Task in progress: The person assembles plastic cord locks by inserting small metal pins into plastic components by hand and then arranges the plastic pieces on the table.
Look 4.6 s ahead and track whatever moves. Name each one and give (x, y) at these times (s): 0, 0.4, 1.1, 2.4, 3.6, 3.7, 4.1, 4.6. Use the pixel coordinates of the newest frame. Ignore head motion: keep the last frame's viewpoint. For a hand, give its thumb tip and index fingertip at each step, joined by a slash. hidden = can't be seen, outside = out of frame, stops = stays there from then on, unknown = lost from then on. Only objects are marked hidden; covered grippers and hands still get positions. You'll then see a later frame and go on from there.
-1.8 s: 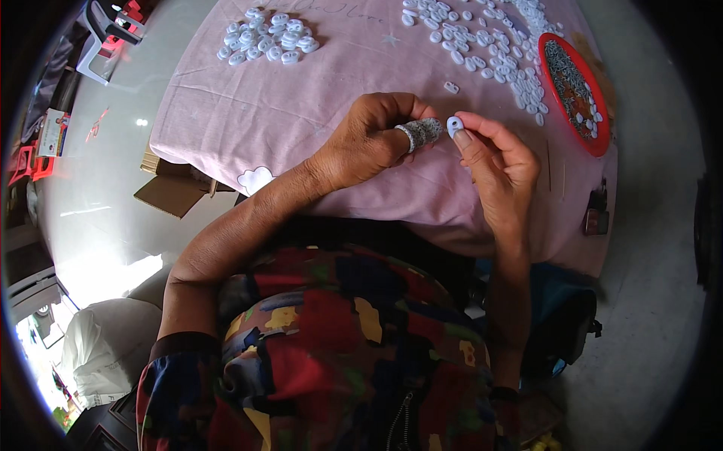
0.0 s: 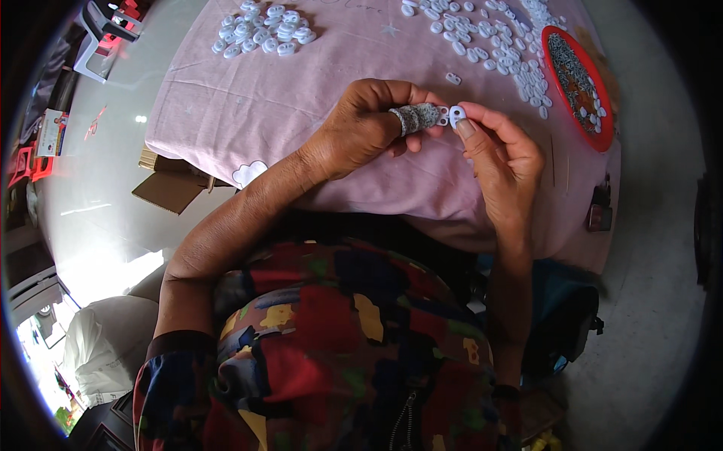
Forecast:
white two-hole cord lock plunger: (443, 115) (443, 115) (445, 112) (438, 104) (443, 116) (443, 116) (443, 121) (432, 102)
small metal spring pin: hidden hidden hidden hidden (452, 115) (451, 116) (447, 121) (439, 100)
left hand: (422, 117)/(442, 111) (416, 118)/(443, 110) (418, 111)/(444, 105) (417, 102)/(435, 100) (421, 118)/(440, 107) (422, 117)/(440, 107) (425, 120)/(444, 113) (410, 102)/(426, 94)
right hand: (462, 125)/(461, 104) (462, 123)/(460, 103) (461, 118)/(460, 99) (470, 112)/(470, 94) (465, 124)/(466, 116) (462, 122)/(462, 115) (457, 124)/(459, 121) (474, 108)/(475, 93)

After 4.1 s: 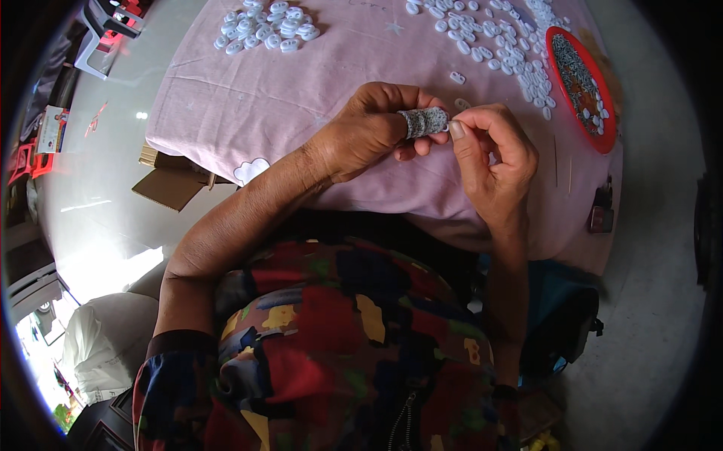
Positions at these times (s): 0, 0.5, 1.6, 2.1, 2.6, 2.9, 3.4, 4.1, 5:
white oval cord lock housing: (461, 105) (461, 105) (468, 109) (468, 112) (462, 112) (461, 111) (458, 112) (444, 127) (452, 126)
white two-hole cord lock plunger: (446, 121) (436, 101) (445, 113) (449, 115) (452, 117) (450, 116) (449, 113) hidden hidden
small metal spring pin: (451, 121) (443, 99) (453, 111) (456, 114) hidden hidden hidden hidden hidden
left hand: (428, 120)/(447, 113) (414, 101)/(430, 93) (428, 114)/(445, 109) (429, 115)/(446, 113) (420, 119)/(447, 113) (420, 115)/(447, 108) (422, 109)/(441, 102) (420, 116)/(441, 109) (431, 118)/(443, 121)
right hand: (461, 123)/(463, 121) (477, 107)/(479, 93) (476, 117)/(463, 109) (476, 121)/(466, 111) (471, 119)/(463, 112) (470, 120)/(462, 112) (460, 122)/(454, 114) (452, 131)/(452, 126) (448, 134)/(456, 97)

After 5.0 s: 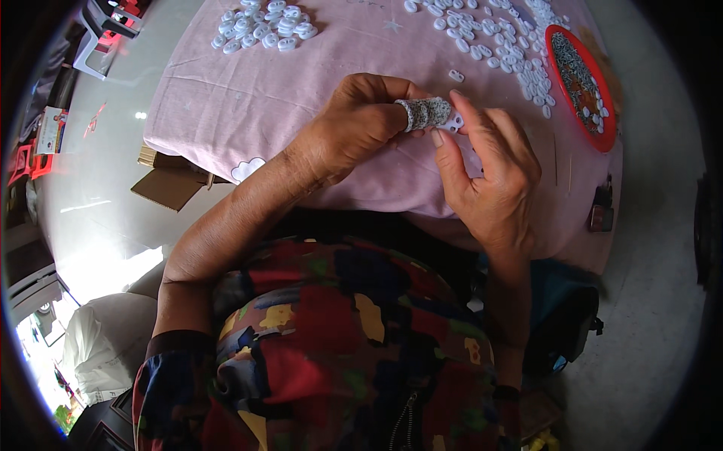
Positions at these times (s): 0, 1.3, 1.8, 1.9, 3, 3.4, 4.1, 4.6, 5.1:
white oval cord lock housing: (452, 124) (452, 138) (450, 146) (447, 147) (421, 114) (255, 25) hidden hidden hidden
left hand: (430, 116)/(443, 119) (421, 129)/(440, 127) (421, 136)/(437, 137) (420, 138)/(438, 136) (387, 109)/(411, 103) (230, 43)/(245, 20) (267, 47)/(278, 16) (288, 45)/(300, 7) (408, 75)/(421, 60)
right hand: (448, 132)/(456, 95) (441, 147)/(454, 105) (435, 153)/(458, 135) (433, 153)/(462, 141) (455, 156)/(474, 146) (609, 315)/(607, 280) (589, 304)/(570, 277) (493, 93)/(489, 80) (459, 92)/(465, 78)

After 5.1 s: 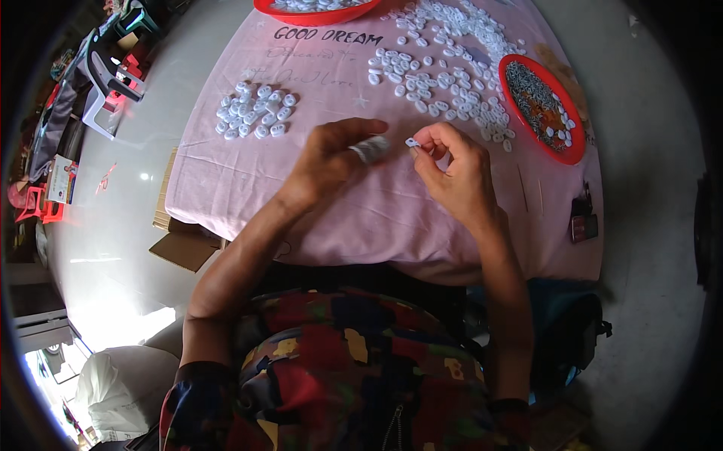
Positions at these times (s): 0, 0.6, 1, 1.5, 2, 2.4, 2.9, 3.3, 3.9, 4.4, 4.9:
white two-hole cord lock plunger: (412, 143) (393, 157) (394, 159) (393, 158) (397, 162) (397, 162) (399, 168) (400, 168) (400, 172) (390, 169) (400, 173)
left hand: (375, 146)/(385, 130) (384, 159)/(395, 153) (390, 163)/(397, 155) (386, 165)/(397, 152) (382, 165)/(397, 156) (383, 168)/(399, 157) (382, 168)/(401, 161) (380, 176)/(401, 161) (383, 178)/(402, 163) (371, 171)/(403, 160) (379, 181)/(405, 164)
right hand: (419, 151)/(421, 139) (440, 174)/(438, 164) (460, 167)/(457, 160) (455, 170)/(454, 163) (458, 172)/(461, 166) (461, 171)/(463, 172) (460, 173)/(459, 166) (456, 170)/(453, 160) (456, 169)/(455, 160) (456, 174)/(454, 164) (453, 177)/(453, 168)

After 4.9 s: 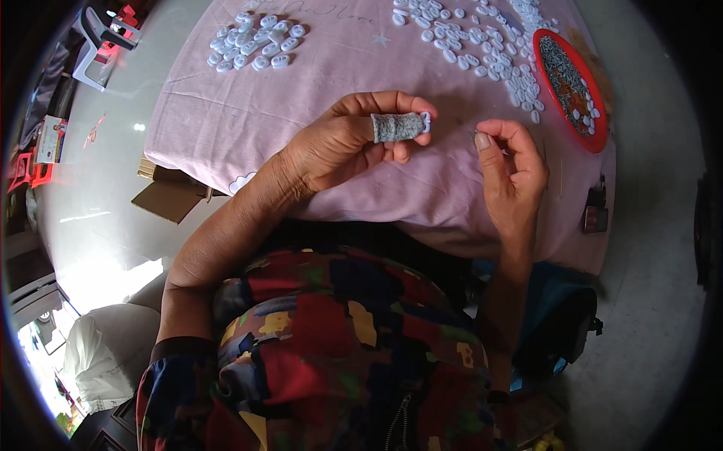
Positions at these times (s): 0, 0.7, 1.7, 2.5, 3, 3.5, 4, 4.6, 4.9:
white two-hole cord lock plunger: (426, 122) (437, 139) (436, 141) (434, 141) (431, 141) (431, 137) (433, 141) hidden hidden
small metal spring pin: (476, 131) (445, 140) (442, 141) (439, 142) (435, 142) (438, 140) (437, 144) (431, 135) (433, 128)
left hand: (400, 127)/(432, 113) (415, 140)/(438, 131) (406, 147)/(435, 132) (403, 145)/(434, 137) (407, 142)/(432, 138) (407, 139)/(432, 134) (403, 146)/(431, 137) (413, 143)/(431, 136) (409, 124)/(426, 120)
right hand: (481, 138)/(482, 127) (451, 147)/(458, 132) (449, 149)/(454, 135) (450, 147)/(452, 143) (445, 147)/(445, 144) (453, 145)/(449, 142) (448, 145)/(447, 144) (440, 143)/(440, 142) (499, 82)/(497, 72)

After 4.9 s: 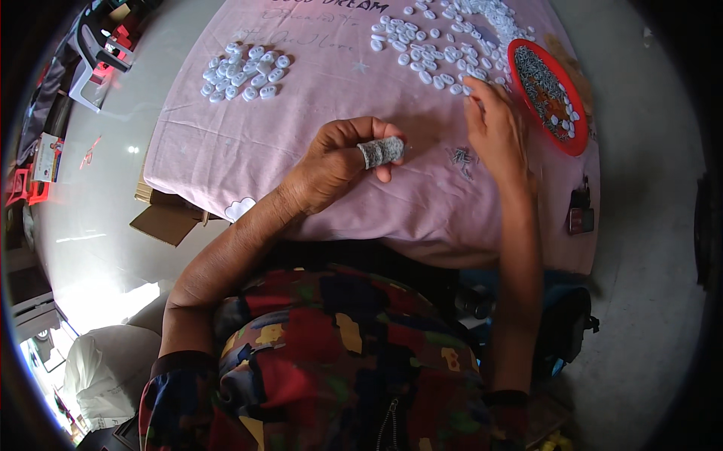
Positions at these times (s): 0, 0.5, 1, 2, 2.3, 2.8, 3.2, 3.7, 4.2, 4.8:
white oval cord lock housing: (467, 90) (454, 113) (434, 142) (420, 146) (420, 146) (420, 146) (421, 146) (421, 147) (425, 144) hidden
right hand: (472, 96)/(470, 87) (457, 122)/(454, 107) (437, 150)/(435, 125) (427, 155)/(426, 131) (427, 156)/(425, 131) (426, 157)/(425, 132) (426, 159)/(427, 133) (428, 158)/(426, 132) (430, 155)/(429, 129) (426, 150)/(423, 135)

